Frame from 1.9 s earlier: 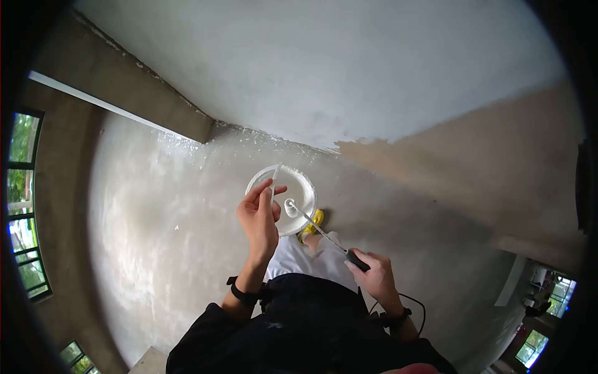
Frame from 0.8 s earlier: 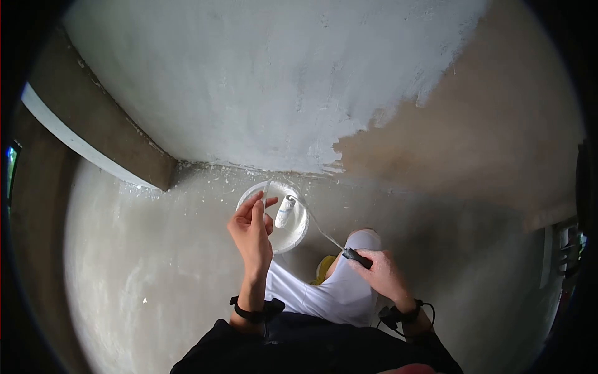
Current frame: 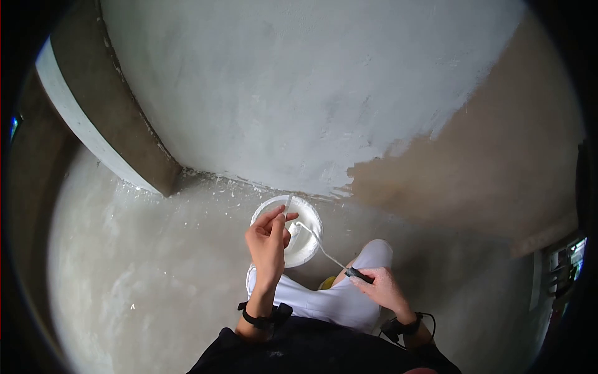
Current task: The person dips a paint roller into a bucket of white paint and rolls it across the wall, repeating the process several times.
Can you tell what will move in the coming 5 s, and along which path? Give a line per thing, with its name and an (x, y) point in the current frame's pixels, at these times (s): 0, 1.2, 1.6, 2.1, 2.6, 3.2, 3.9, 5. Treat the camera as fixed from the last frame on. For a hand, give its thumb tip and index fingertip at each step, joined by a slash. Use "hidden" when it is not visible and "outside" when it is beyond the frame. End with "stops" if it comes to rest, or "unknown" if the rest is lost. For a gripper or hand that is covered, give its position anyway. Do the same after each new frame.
white paint bucket: (289, 231) (293, 236) (298, 245) stops
small paint roller: (323, 251) (321, 250) (313, 255) (309, 254) (308, 251) (310, 252) (312, 250) (315, 254)
left hand: (282, 217)/(285, 208) (297, 217)/(300, 209) (307, 231)/(307, 232) (289, 255)/(286, 242) (256, 354)/(257, 345) (254, 355)/(256, 345) (244, 363)/(248, 352) (262, 248)/(258, 241)
right hand: (355, 276)/(357, 276) (338, 271)/(345, 273) (323, 259)/(321, 259) (319, 258)/(318, 258) (315, 257)/(316, 257) (320, 256)/(320, 257) (319, 256)/(322, 255) (323, 267)/(329, 276)

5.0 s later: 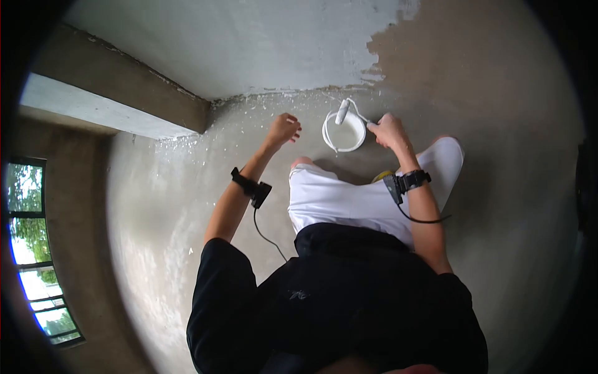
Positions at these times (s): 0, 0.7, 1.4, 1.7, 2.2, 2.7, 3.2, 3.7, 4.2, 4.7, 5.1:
white paint bucket: (344, 132) (337, 139) (329, 142) (323, 139) (319, 139) (315, 139) (311, 139) stops
small paint roller: (357, 113) (355, 119) outside outside (425, 1) hidden (427, 4) outside outside (417, 2) outside
left hand: (300, 123)/(296, 120) (327, 120)/(330, 126) (320, 130)/(321, 131) (314, 129)/(315, 131) (308, 131)/(310, 132) (305, 136)/(306, 133) (302, 138)/(303, 133) (300, 136)/(301, 132) (298, 137)/(299, 133) (295, 134)/(298, 131) (298, 139)/(297, 134)
right hand: (370, 126)/(380, 138) (366, 130)/(376, 138) (470, 8)/(463, 22) outside/(467, 6) (428, 31)/(418, 47) outside (434, 35)/(425, 53) outside/(448, 16) outside/(449, 1) (418, 33)/(411, 52) (423, 17)/(416, 38)

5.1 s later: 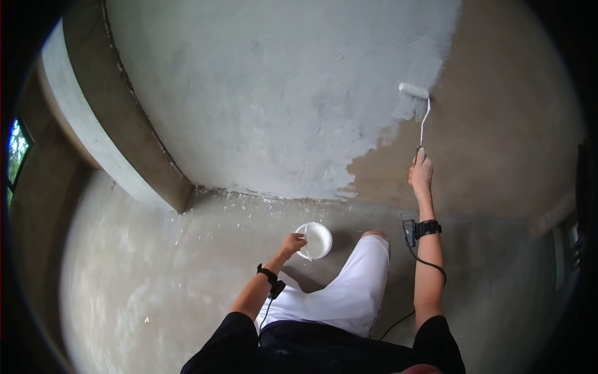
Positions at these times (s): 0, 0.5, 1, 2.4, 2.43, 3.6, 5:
small paint roller: (424, 119) (413, 134) (385, 142) (362, 156) (363, 154) (353, 96) (427, 139)
right hand: (424, 146)/(417, 164) (410, 160)/(403, 176) (387, 170)/(384, 188) (354, 180)/(353, 189) (355, 179)/(354, 187) (352, 130)/(352, 143) (422, 162)/(420, 171)

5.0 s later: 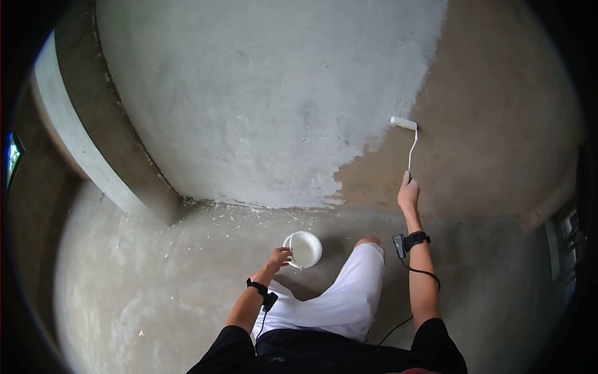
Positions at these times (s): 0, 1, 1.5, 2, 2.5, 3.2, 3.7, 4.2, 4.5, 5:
small paint roller: (412, 148) (417, 134) (409, 147) (408, 151) (425, 106) (398, 144) (413, 89) (392, 133) (404, 85) (379, 144)
left hand: (292, 252)/(292, 249) (292, 252)/(291, 247) (281, 254)/(282, 250) (281, 258)/(283, 253) (286, 263)/(288, 257) (285, 262)/(287, 257) (287, 268)/(286, 257) stops
right hand: (407, 171)/(405, 181) (410, 159)/(410, 169) (405, 170)/(404, 181) (402, 174)/(402, 184) (419, 133)/(417, 146) (398, 169)/(396, 178) (407, 117)/(408, 130) (386, 159)/(387, 169) (393, 114)/(395, 127) (374, 170)/(380, 181)

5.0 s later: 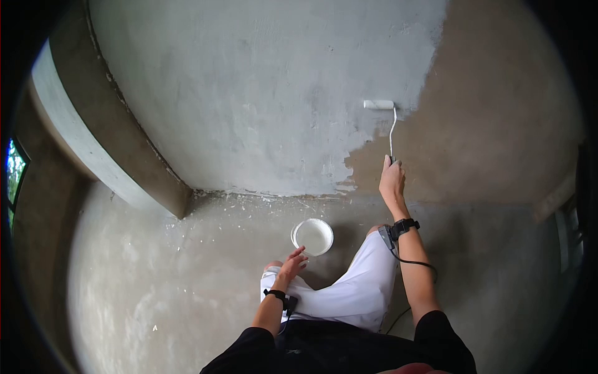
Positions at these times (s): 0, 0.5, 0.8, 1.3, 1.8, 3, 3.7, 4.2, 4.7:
small paint roller: (392, 130) (391, 89) (370, 149) (361, 168) (319, 236) (329, 232) (326, 237) (331, 241) (330, 242)
right hand: (387, 156)/(393, 167) (384, 121)/(391, 134) (363, 174)/(369, 184) (362, 188)/(368, 197) (327, 240)/(338, 251) (342, 246)/(348, 255) (343, 241)/(344, 259) (342, 253)/(345, 269) (338, 255)/(342, 272)

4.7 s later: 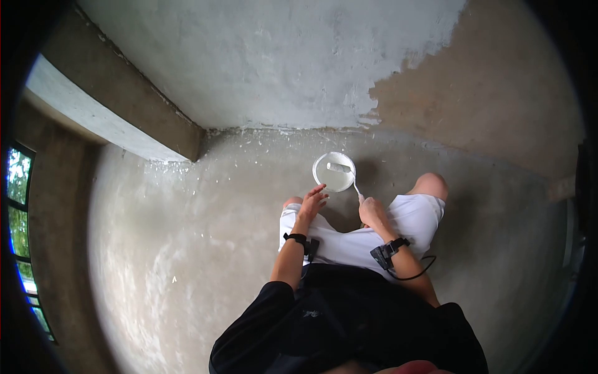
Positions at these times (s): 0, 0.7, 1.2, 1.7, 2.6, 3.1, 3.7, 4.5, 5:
small paint roller: (353, 180) (440, 66) (449, 52) (430, 92) (405, 90) (458, 37) (440, 102) (445, 60) (425, 110)
right hand: (361, 194)/(364, 213) (448, 94)/(447, 120) (446, 80)/(447, 91) (431, 113)/(431, 122) (400, 111)/(397, 123) (457, 65)/(455, 79) (442, 122)/(445, 132) (438, 89)/(442, 98) (424, 130)/(428, 139)

